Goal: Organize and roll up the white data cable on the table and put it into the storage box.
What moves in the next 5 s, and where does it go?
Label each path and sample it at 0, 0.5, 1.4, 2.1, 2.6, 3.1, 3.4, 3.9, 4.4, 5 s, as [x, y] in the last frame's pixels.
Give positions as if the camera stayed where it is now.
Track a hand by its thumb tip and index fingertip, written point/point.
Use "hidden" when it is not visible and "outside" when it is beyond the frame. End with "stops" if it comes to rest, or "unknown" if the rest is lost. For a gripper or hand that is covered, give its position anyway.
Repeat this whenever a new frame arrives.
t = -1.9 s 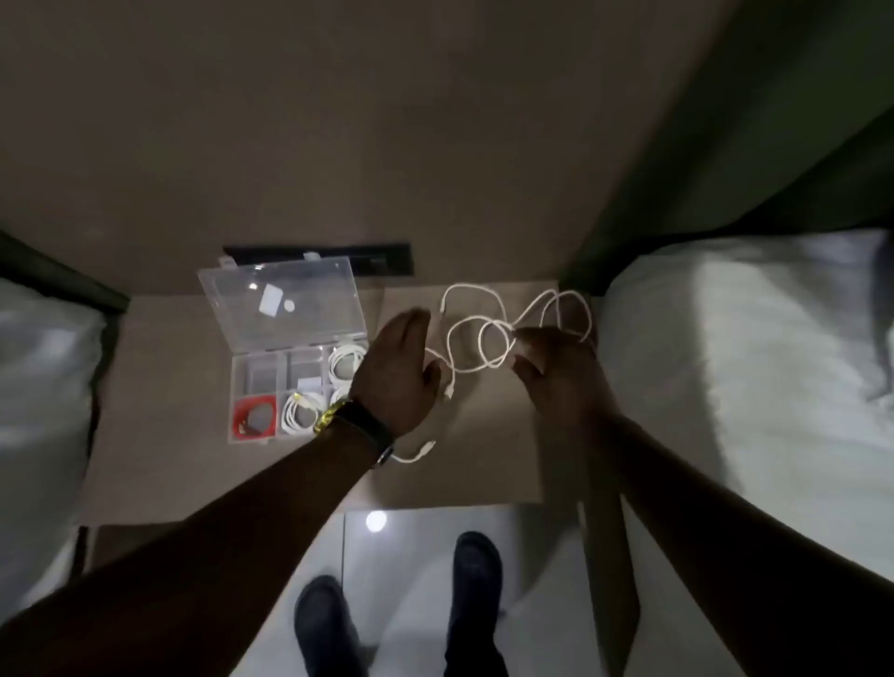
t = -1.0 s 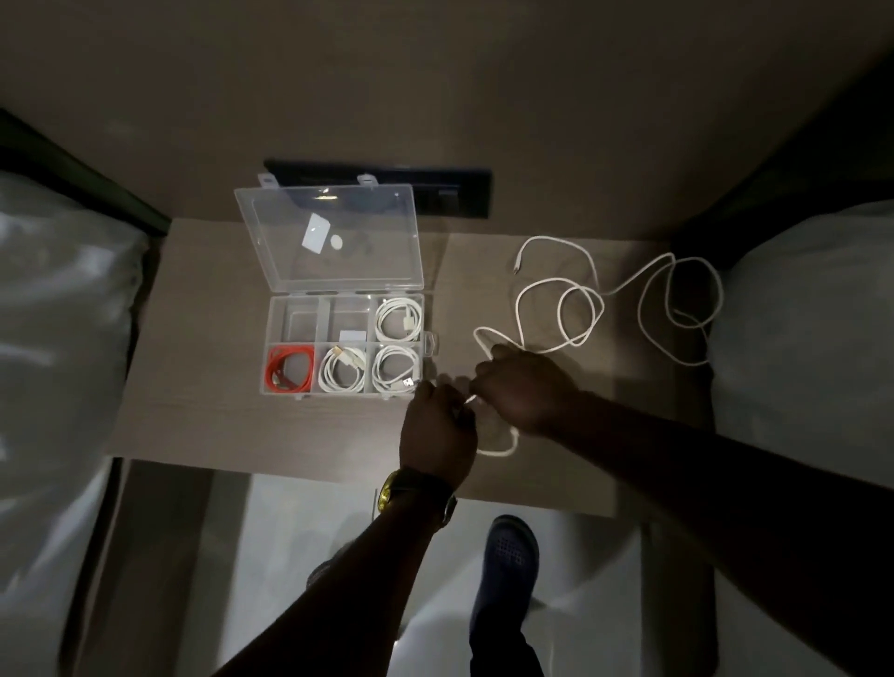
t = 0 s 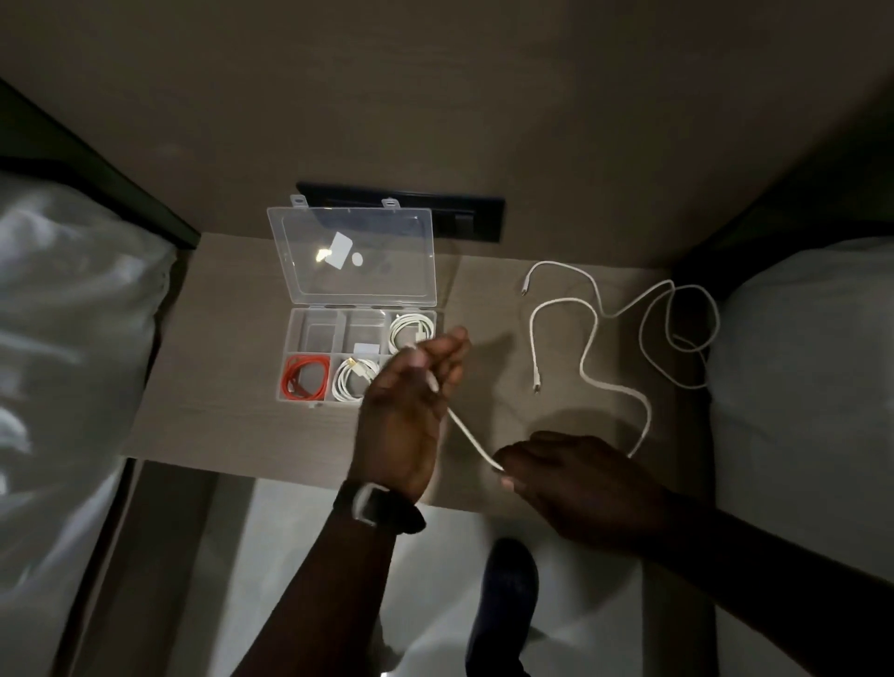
white data cable: [615, 394] [552, 411] [429, 422] [317, 456] [305, 486] [297, 470] [286, 505] [284, 441] [295, 335] [303, 327]
left hand: [435, 363]/[460, 354] [388, 340]/[394, 330] [401, 418]/[420, 458] [289, 421]/[297, 409] [269, 419]/[282, 415] [297, 454]/[307, 480] [297, 452]/[288, 478] [248, 384]/[262, 396] [277, 322]/[291, 320] [270, 315]/[278, 307]
right hand: [504, 486]/[504, 477] [506, 433]/[515, 446] [427, 363]/[462, 374] [347, 468]/[383, 486] [310, 504]/[321, 504] [306, 466]/[299, 465] [276, 472]/[252, 442] [276, 391]/[267, 392] [304, 321]/[312, 319] [304, 309]/[315, 305]

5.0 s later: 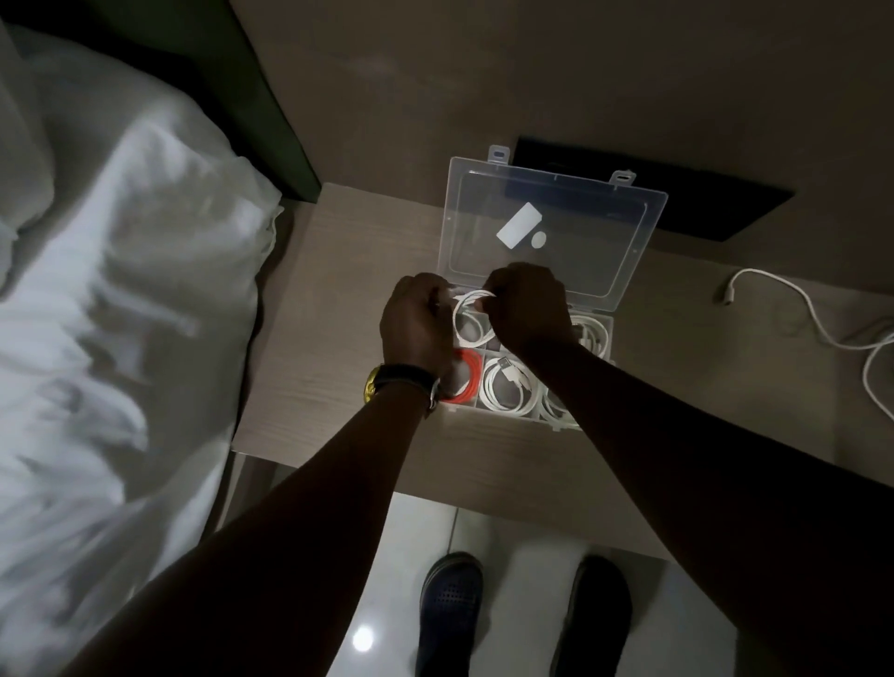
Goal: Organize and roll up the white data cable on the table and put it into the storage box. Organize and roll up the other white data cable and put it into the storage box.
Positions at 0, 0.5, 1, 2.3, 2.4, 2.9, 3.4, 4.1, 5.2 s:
white data cable: [845, 343] [845, 343] [845, 343] [845, 343] [845, 343] [845, 343] [845, 343] [840, 413] [697, 384]
left hand: [439, 299]/[446, 290] [438, 312]/[445, 301] [439, 331]/[448, 311] [438, 326]/[453, 315] [434, 336]/[457, 319] [432, 350]/[452, 318] [478, 352]/[495, 317] [728, 408]/[714, 391] [794, 505]/[823, 533]
right hand: [479, 296]/[486, 291] [460, 330]/[475, 303] [465, 325]/[479, 307] [475, 306]/[474, 316] [472, 307]/[479, 313] [483, 338]/[480, 311] [666, 305]/[648, 301] [729, 405]/[718, 400] [875, 464]/[862, 451]

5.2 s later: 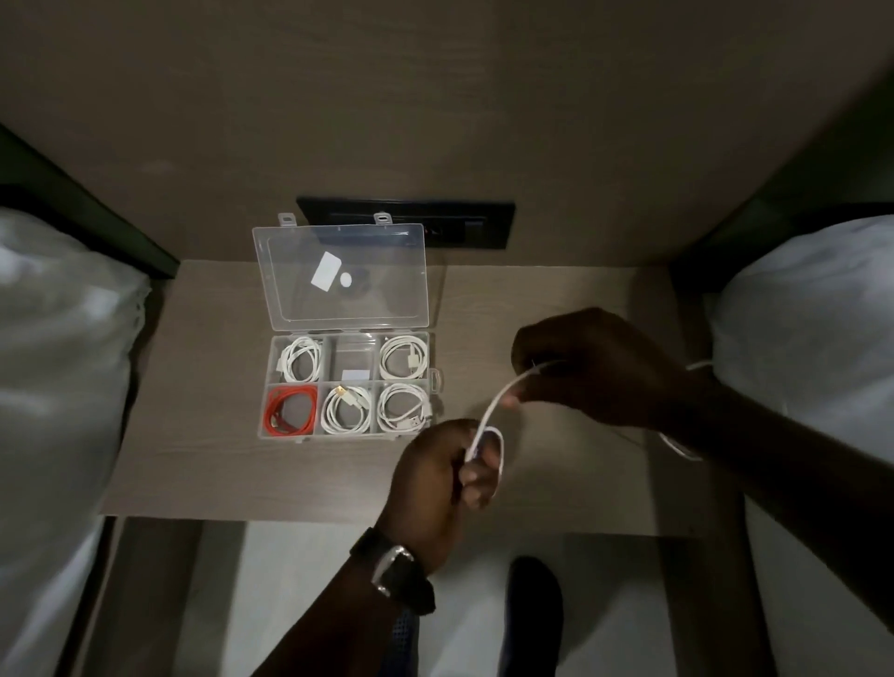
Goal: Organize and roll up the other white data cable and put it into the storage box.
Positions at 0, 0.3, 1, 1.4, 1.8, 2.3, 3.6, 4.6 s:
white data cable: [538, 371] [469, 474] [315, 442] [248, 496] [104, 676] [72, 494] [247, 501] [320, 336]
left hand: [488, 442]/[502, 458] [350, 347]/[355, 339] [349, 374]/[375, 382] [267, 398]/[269, 405] [248, 563]/[283, 661] [159, 434]/[165, 466] [269, 440]/[290, 489] [311, 350]/[330, 356]
right hand: [501, 393]/[518, 388] [467, 503]/[471, 500] [381, 604]/[397, 587] [353, 455]/[391, 475] [281, 514]/[308, 522] [215, 565]/[205, 583] [366, 443]/[336, 439] [370, 317]/[363, 310]

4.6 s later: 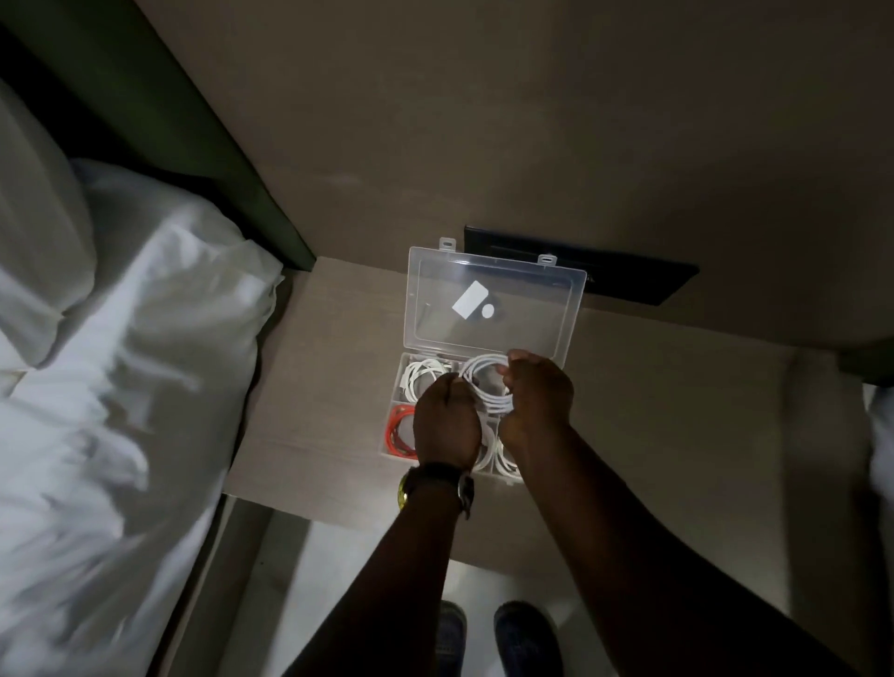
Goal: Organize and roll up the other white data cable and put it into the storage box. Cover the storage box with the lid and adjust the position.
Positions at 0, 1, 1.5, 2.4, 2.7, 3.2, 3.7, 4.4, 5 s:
white data cable: [487, 382] [471, 381] [473, 391] [473, 397] [474, 396] [480, 402] [481, 403] [475, 407] [475, 407]
clear plastic storage box with hinged lid: [482, 366] [482, 366] [482, 366] [482, 366] [482, 366] [482, 366] [482, 366] [475, 437] [479, 434]
left hand: [453, 382]/[466, 388] [441, 389]/[453, 369] [444, 388]/[457, 356] [450, 382]/[462, 388] [453, 374]/[461, 378] [463, 384]/[467, 394] [453, 391]/[471, 378] [413, 430]/[413, 417] [431, 495]/[424, 420]
right hand: [516, 359]/[514, 352] [485, 383]/[494, 364] [497, 399]/[497, 382] [494, 428]/[499, 379] [494, 426]/[499, 376] [495, 419]/[493, 380] [501, 406]/[498, 387] [533, 469]/[539, 456] [568, 512]/[551, 448]

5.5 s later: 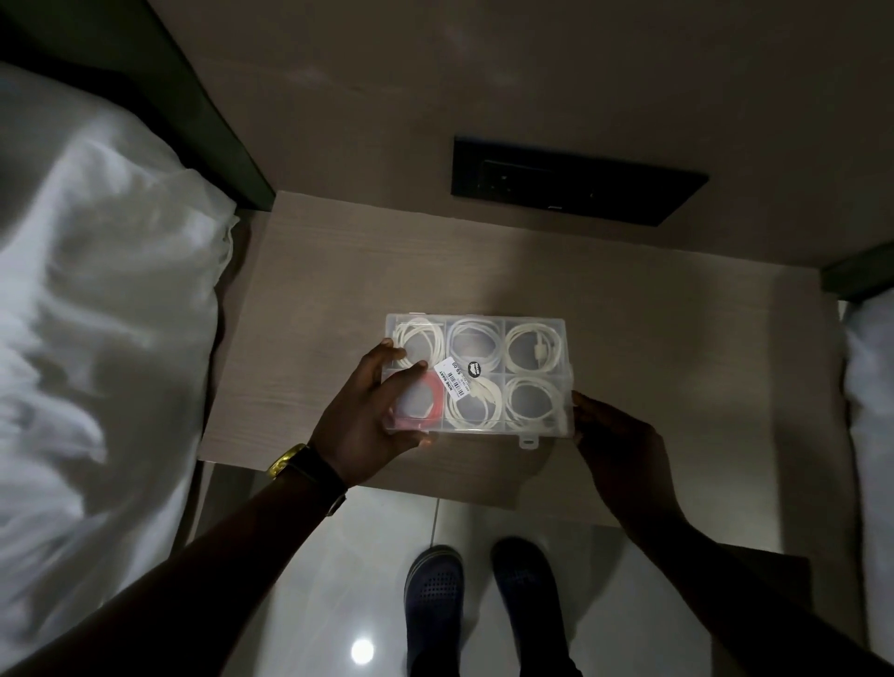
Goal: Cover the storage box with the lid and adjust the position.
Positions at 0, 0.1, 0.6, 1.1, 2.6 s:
clear plastic storage box with hinged lid: [476, 375] [477, 376] [477, 374] [479, 368] [526, 271]
left hand: [429, 440]/[421, 365] [429, 440]/[421, 365] [433, 436]/[425, 365] [434, 433]/[424, 363] [441, 291]/[448, 279]
right hand: [578, 431]/[568, 393] [578, 430]/[567, 401] [558, 440]/[569, 390] [537, 440]/[555, 395] [598, 299]/[603, 262]

